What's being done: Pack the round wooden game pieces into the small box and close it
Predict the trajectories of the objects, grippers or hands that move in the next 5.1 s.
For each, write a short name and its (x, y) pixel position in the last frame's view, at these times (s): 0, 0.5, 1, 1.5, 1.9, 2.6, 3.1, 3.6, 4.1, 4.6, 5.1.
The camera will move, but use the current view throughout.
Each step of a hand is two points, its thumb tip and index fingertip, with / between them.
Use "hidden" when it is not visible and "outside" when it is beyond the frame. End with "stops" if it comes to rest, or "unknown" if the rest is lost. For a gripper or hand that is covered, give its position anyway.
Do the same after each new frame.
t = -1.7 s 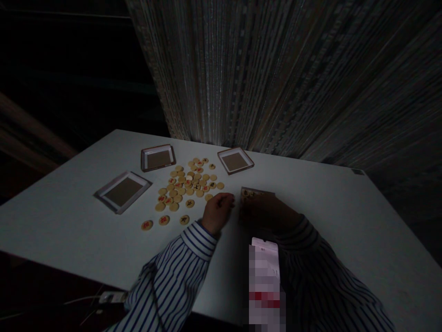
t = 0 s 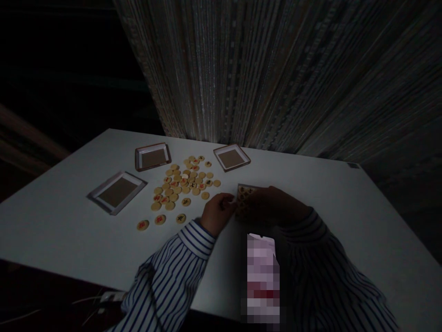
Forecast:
round wooden piece with black character: (205, 196) (205, 196) hidden hidden hidden (204, 194) (204, 186) (202, 180) (203, 184) (205, 189) (207, 191)
left hand: (235, 204)/(234, 198) (232, 200)/(232, 195) (209, 166)/(206, 168) (206, 193)/(208, 188) (204, 196)/(207, 195) (204, 194)/(207, 194) (203, 188)/(207, 184) (200, 181)/(203, 178) (201, 182)/(205, 181) (204, 185)/(205, 185) (204, 185)/(204, 184)
right hand: (250, 208)/(250, 208) (250, 203)/(249, 202) (250, 187)/(246, 189) (224, 181)/(221, 181) (222, 189)/(220, 188) (223, 192)/(220, 188) (223, 191)/(221, 189) (222, 192)/(220, 189) (219, 190)/(217, 189) (210, 192)/(207, 188) (209, 196)/(208, 193)

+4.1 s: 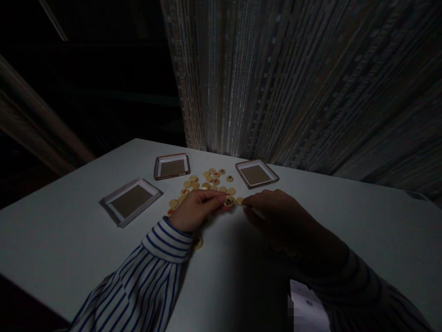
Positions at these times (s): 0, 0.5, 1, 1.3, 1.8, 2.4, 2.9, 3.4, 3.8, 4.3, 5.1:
round wooden piece with black character: (229, 201) (231, 207) (234, 211) (237, 211) hidden hidden (227, 230) stops
round wooden piece with black character: (240, 201) (240, 201) (240, 201) (240, 201) (240, 201) (240, 201) (241, 201) (240, 200) (239, 193) (240, 190) (240, 194)
left hand: (227, 198)/(230, 197) (232, 203)/(232, 203) (232, 202)/(230, 200) (216, 183)/(217, 179) (172, 172)/(176, 170) (178, 187)/(183, 185) (187, 193)/(193, 191) unknown
right hand: (249, 211)/(245, 209) (239, 212)/(234, 207) (237, 217)/(235, 213) (239, 216)/(239, 210) (228, 226)/(226, 228) (225, 230)/(228, 231) (240, 205)/(242, 203) (239, 201)/(242, 208) (235, 196)/(234, 199) (240, 191)/(234, 188) (237, 201)/(236, 189)

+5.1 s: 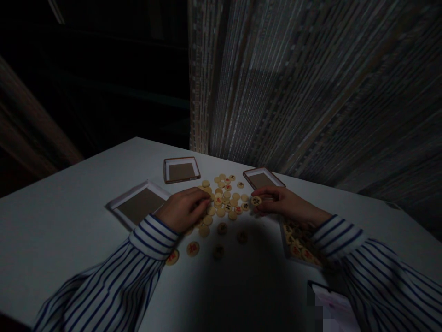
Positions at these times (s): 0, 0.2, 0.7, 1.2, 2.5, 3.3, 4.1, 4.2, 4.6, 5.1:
round wooden piece with red character: (232, 215) (232, 215) (232, 215) (232, 215) (230, 215) (228, 213) (221, 205) (220, 205) (217, 207) (216, 205)
left hand: (208, 201)/(211, 199) (208, 201)/(211, 200) (210, 201)/(212, 200) (209, 201)/(212, 200) (204, 203)/(208, 202) (205, 205)/(209, 201) (216, 215)/(217, 199) (217, 215)/(218, 201) (218, 213)/(218, 203) (217, 212)/(217, 202)
right hand: (257, 208)/(252, 196) (258, 208)/(252, 197) (257, 207)/(253, 198) (258, 211)/(256, 207) (232, 220)/(231, 213) (229, 216)/(230, 212) (221, 207)/(223, 212) (221, 206)/(222, 213) (219, 204)/(222, 211) (217, 204)/(221, 202)

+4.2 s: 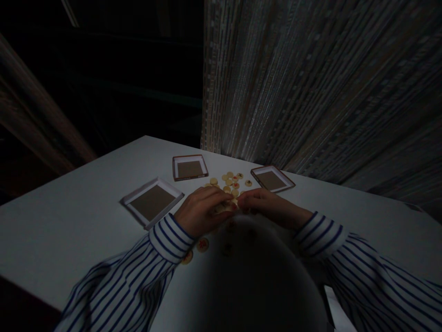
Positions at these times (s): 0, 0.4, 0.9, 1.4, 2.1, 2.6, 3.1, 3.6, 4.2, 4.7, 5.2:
round wooden piece with red character: (235, 203) (232, 205) (231, 203) (233, 203) (235, 207) (244, 212) (243, 214) hidden hidden hidden hidden
round wooden piece with red character: (214, 227) (214, 227) (214, 227) (214, 227) (214, 227) (214, 227) (214, 227) (213, 227) (214, 224) (217, 205) (216, 189)
left hand: (232, 213)/(233, 199) (233, 211)/(233, 201) (232, 210)/(231, 200) (230, 211)/(231, 201) (223, 208)/(228, 202) (211, 223)/(217, 217) (209, 232)/(217, 226) (210, 233)/(220, 225) (211, 233)/(220, 224) (217, 211)/(223, 201) (216, 192)/(221, 191)
right hand: (236, 204)/(237, 211) (234, 203)/(236, 209) (233, 202)/(235, 201) (235, 209)/(231, 203) (237, 214)/(235, 209) (243, 215)/(244, 212) (243, 218)/(242, 215) (241, 219)/(240, 214) (241, 216)/(237, 206) stops

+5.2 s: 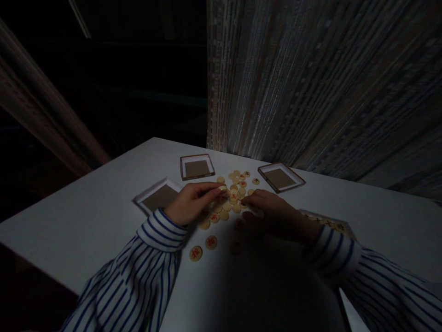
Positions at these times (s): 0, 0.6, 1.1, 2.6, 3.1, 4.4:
round wooden piece with red character: (222, 188) (224, 195) (229, 197) (233, 186) (296, 202) (357, 221)
left hand: (222, 190)/(228, 189) (224, 191)/(229, 191) (228, 193)/(233, 190) (228, 185)/(234, 181) (282, 198)/(291, 195) (331, 224)/(325, 218)
right hand: (247, 215)/(242, 205) (240, 207)/(237, 201) (233, 203)/(231, 198) (297, 199)/(288, 193) (353, 217)/(338, 206) (349, 226)/(337, 212)

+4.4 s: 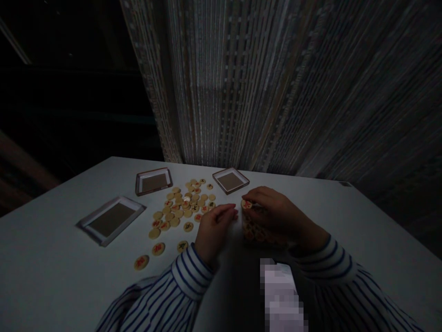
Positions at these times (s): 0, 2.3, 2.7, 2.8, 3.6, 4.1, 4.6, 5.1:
left hand: (238, 210)/(238, 207) (234, 225)/(239, 221) (236, 230)/(238, 221) (236, 230)/(238, 221) (233, 221)/(235, 221) (237, 230)/(239, 224) (240, 241)/(244, 226) (238, 243)/(246, 229)

